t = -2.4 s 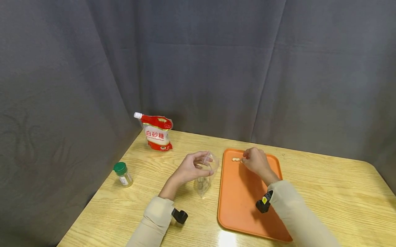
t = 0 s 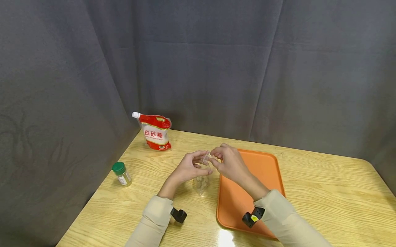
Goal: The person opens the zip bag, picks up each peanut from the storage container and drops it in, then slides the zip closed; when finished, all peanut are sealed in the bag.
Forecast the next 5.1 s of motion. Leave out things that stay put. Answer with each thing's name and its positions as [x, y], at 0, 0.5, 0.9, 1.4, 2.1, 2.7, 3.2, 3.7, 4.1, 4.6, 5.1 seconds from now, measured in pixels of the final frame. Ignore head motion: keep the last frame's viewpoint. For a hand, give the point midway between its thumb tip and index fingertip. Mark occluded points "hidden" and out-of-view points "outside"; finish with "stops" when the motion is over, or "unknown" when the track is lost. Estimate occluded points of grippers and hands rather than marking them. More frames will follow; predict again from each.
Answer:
clear zip bag: [203, 176] [204, 175] [203, 174] [203, 174] [203, 174] [203, 175] [202, 175] [203, 174] [218, 171] [238, 178] [243, 179]
peanut in shell: [234, 158] [234, 158] [234, 158] [234, 158] [230, 154] [219, 152] [212, 156] hidden hidden hidden hidden
left hand: [210, 158] [211, 159] [210, 158] [209, 159] [209, 159] [210, 158] [210, 158] [212, 157] [220, 154] [224, 159] [228, 161]
right hand: [211, 156] [224, 147] [233, 149] [231, 157] [228, 153] [217, 152] [211, 156] [214, 165] [228, 165] [251, 161] [254, 160]

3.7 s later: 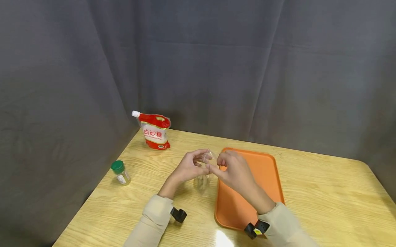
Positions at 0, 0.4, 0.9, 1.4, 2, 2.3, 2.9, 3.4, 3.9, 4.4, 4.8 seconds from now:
clear zip bag: [202, 174] [216, 170] [237, 178] [241, 179] [239, 188] [240, 186] [240, 184] [240, 184] [240, 183] [242, 182] [243, 182]
left hand: [211, 157] [219, 154] [222, 158] [227, 161] [238, 170] [238, 170] [237, 168] [235, 167] stops
right hand: [213, 165] [227, 164] [250, 160] [253, 160] [239, 172] [240, 171] [244, 171] [247, 170] [251, 169] [256, 168] [260, 169]

